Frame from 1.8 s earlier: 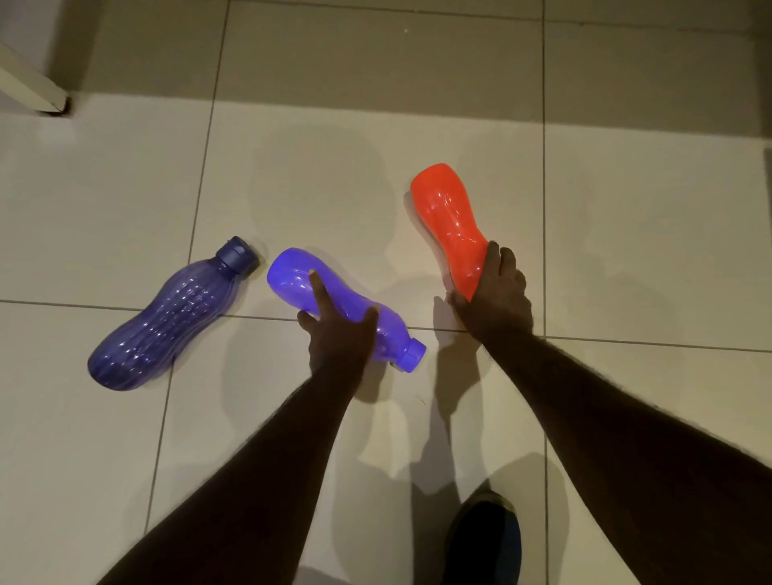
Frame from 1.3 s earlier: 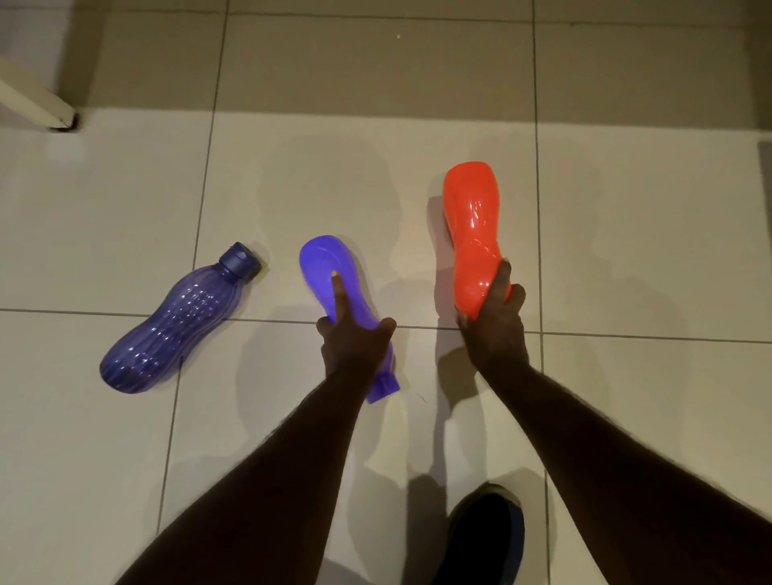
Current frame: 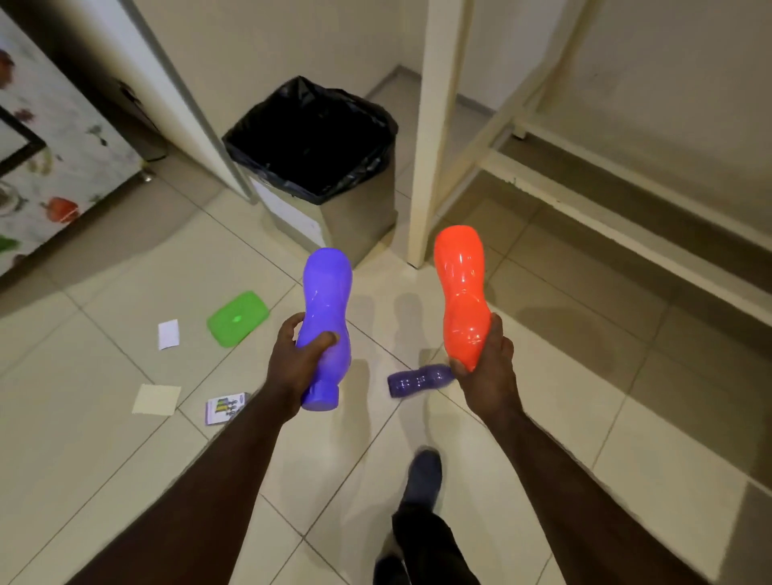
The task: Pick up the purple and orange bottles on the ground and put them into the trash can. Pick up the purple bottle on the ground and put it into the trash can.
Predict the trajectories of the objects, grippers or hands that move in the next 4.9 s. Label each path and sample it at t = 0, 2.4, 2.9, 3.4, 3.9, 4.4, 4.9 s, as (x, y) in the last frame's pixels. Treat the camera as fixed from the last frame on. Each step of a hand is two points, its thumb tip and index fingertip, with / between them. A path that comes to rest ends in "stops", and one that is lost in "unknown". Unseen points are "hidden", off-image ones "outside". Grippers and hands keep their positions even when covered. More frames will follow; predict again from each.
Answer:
bright violet bottle: (324, 326) hidden hidden (314, 219) stops
orange bottle: (463, 299) hidden hidden (328, 222) stops

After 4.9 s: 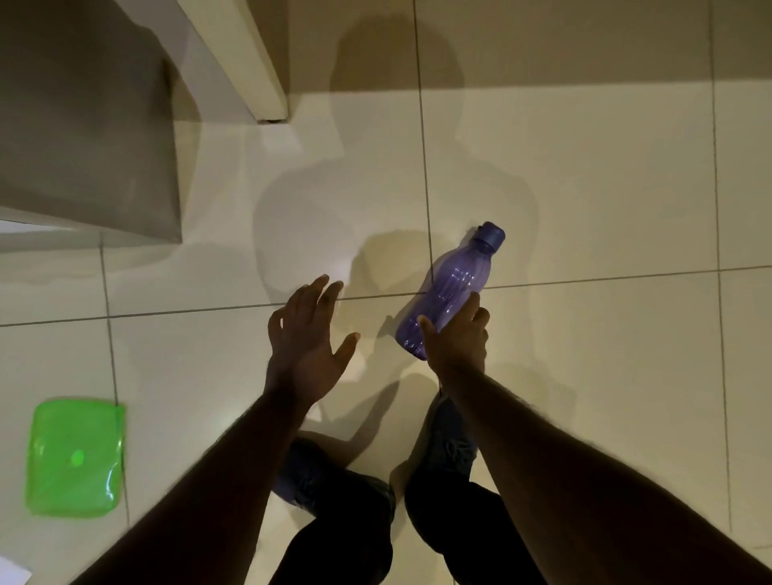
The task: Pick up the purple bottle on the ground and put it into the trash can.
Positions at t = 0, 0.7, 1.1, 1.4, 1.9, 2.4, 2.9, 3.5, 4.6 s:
dark purple translucent bottle: (449, 292) (420, 275) (255, 214) hidden hidden outside outside hidden hidden
left hand: (353, 338)/(335, 288) (304, 322)/(275, 267) (65, 333)/outside unknown
right hand: (416, 317)/(468, 295) (380, 323)/(442, 282) (244, 346)/(294, 246) outside unknown

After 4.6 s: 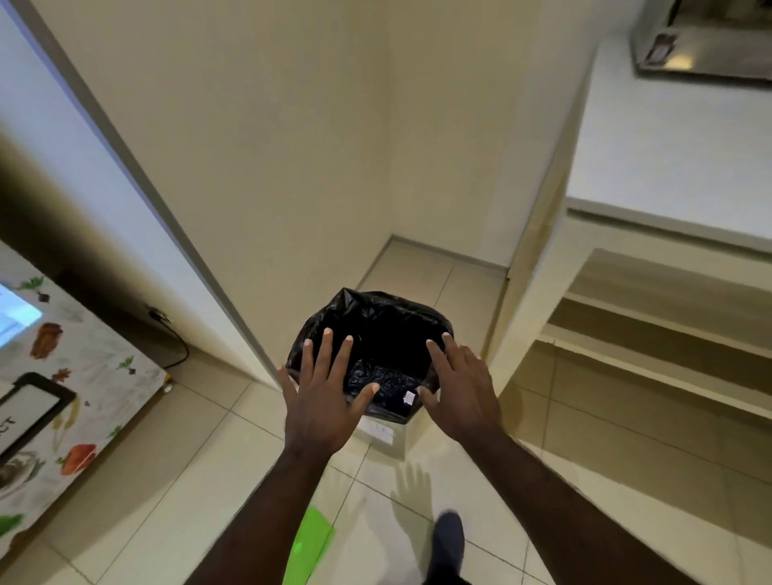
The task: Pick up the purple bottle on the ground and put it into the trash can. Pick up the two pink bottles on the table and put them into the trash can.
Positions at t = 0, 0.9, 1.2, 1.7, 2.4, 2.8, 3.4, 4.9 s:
pink textured bottle: hidden outside outside outside outside outside outside (568, 199)
pink textured bottle: hidden outside outside outside outside outside outside (643, 127)
left hand: (376, 382)/(349, 334) outside outside outside outside outside outside (640, 285)/(543, 266)
right hand: (424, 387)/(437, 337) outside outside outside outside outside outside (723, 204)/(723, 140)

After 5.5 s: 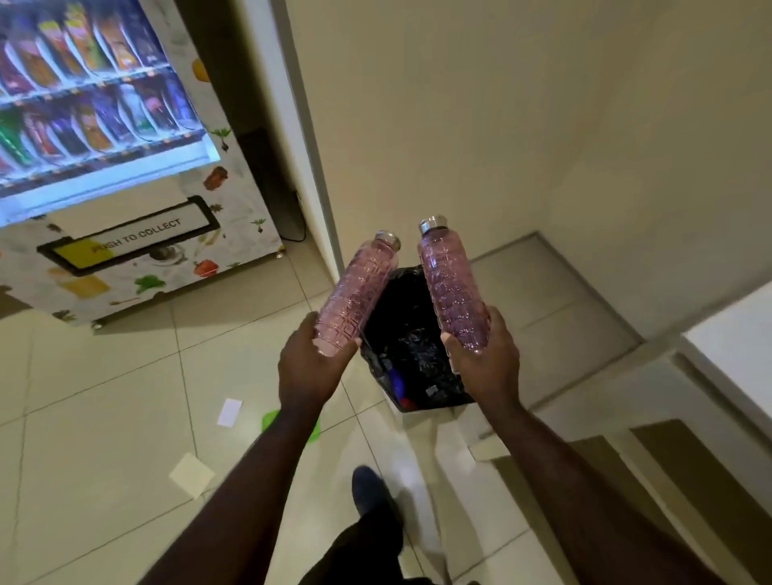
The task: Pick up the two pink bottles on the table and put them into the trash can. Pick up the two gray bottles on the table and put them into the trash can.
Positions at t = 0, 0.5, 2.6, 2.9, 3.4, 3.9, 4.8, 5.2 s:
pink textured bottle: (357, 296) (373, 307) hidden hidden hidden hidden hidden hidden
pink textured bottle: (454, 287) (427, 326) hidden hidden hidden hidden hidden hidden
left hand: (358, 338)/(321, 312) (365, 317)/(350, 321) (390, 355)/(392, 343) (397, 334)/(402, 319) (389, 313)/(398, 284) (455, 343)/(470, 291) unknown
right hand: (444, 335)/(479, 308) (415, 337)/(438, 341) (401, 369)/(406, 368) (408, 352)/(416, 342) (420, 321)/(443, 291) (487, 390)/(530, 345) unknown

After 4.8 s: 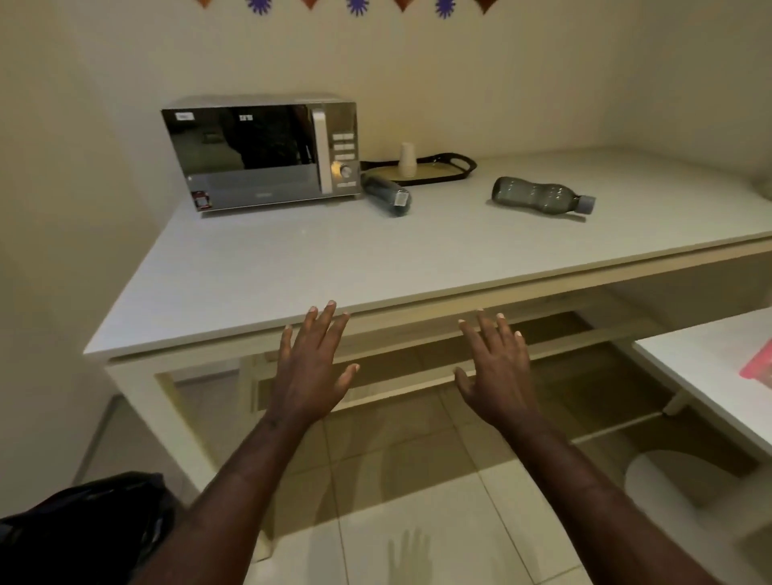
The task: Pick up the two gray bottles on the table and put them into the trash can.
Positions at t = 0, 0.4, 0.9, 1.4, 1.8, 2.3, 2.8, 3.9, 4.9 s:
gray bottle with metal cap: (386, 193) (386, 193) (386, 193) (386, 193) (386, 193) (380, 191) (387, 186) (82, 243) outside
curvy gray bottle with blue-gray cap: (540, 197) (540, 197) (540, 197) (540, 197) (546, 195) (545, 193) (523, 173) (274, 202) outside
left hand: (354, 368)/(343, 314) (414, 275)/(401, 238) (436, 221)/(423, 188) (438, 201)/(421, 177) (431, 191)/(415, 173) (420, 200)/(409, 184) (420, 184)/(410, 168) (145, 294)/(107, 261) outside
right hand: (455, 369)/(465, 319) (502, 287)/(516, 245) (527, 224)/(543, 194) (543, 198)/(554, 171) (540, 201)/(550, 181) (539, 201)/(551, 180) (519, 184)/(534, 161) (274, 226)/(289, 189) outside

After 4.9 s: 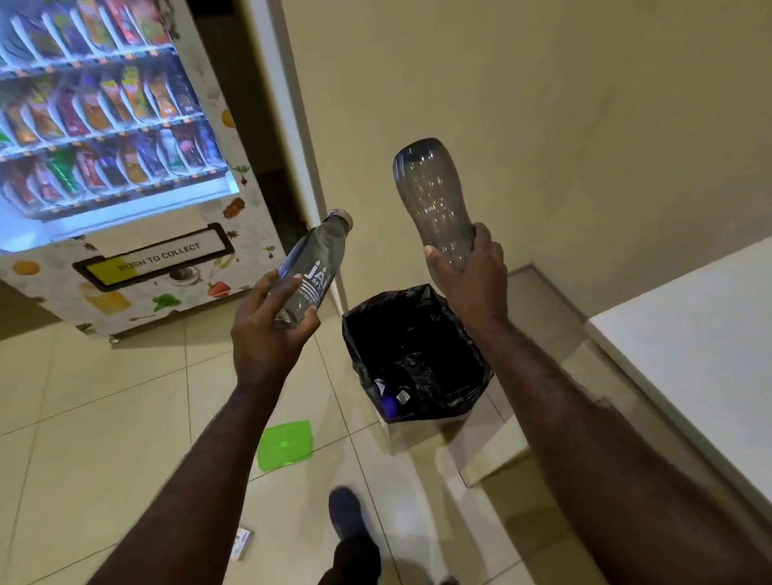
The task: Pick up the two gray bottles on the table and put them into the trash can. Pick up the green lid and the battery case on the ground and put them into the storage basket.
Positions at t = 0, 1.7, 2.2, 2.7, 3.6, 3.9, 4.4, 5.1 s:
gray bottle with metal cap: (311, 269) (397, 348) (404, 353) (404, 358) (394, 364) (394, 364) (394, 364) hidden
curvy gray bottle with blue-gray cap: (442, 217) (424, 382) (423, 384) (422, 385) hidden hidden (419, 388) (419, 388)
left hand: (313, 309)/(298, 277) (397, 353)/(399, 344) (401, 369)/(404, 363) (396, 373)/(402, 369) (385, 357)/(392, 341) (359, 359)/(364, 338) (310, 415)/(313, 385) (178, 512)/(191, 473)
right hand: (427, 247)/(466, 231) (416, 369)/(436, 379) (416, 384)/(435, 381) (421, 399)/(435, 383) (400, 363)/(413, 353) (379, 354)/(397, 349) (350, 418)/(364, 392) (237, 508)/(260, 477)

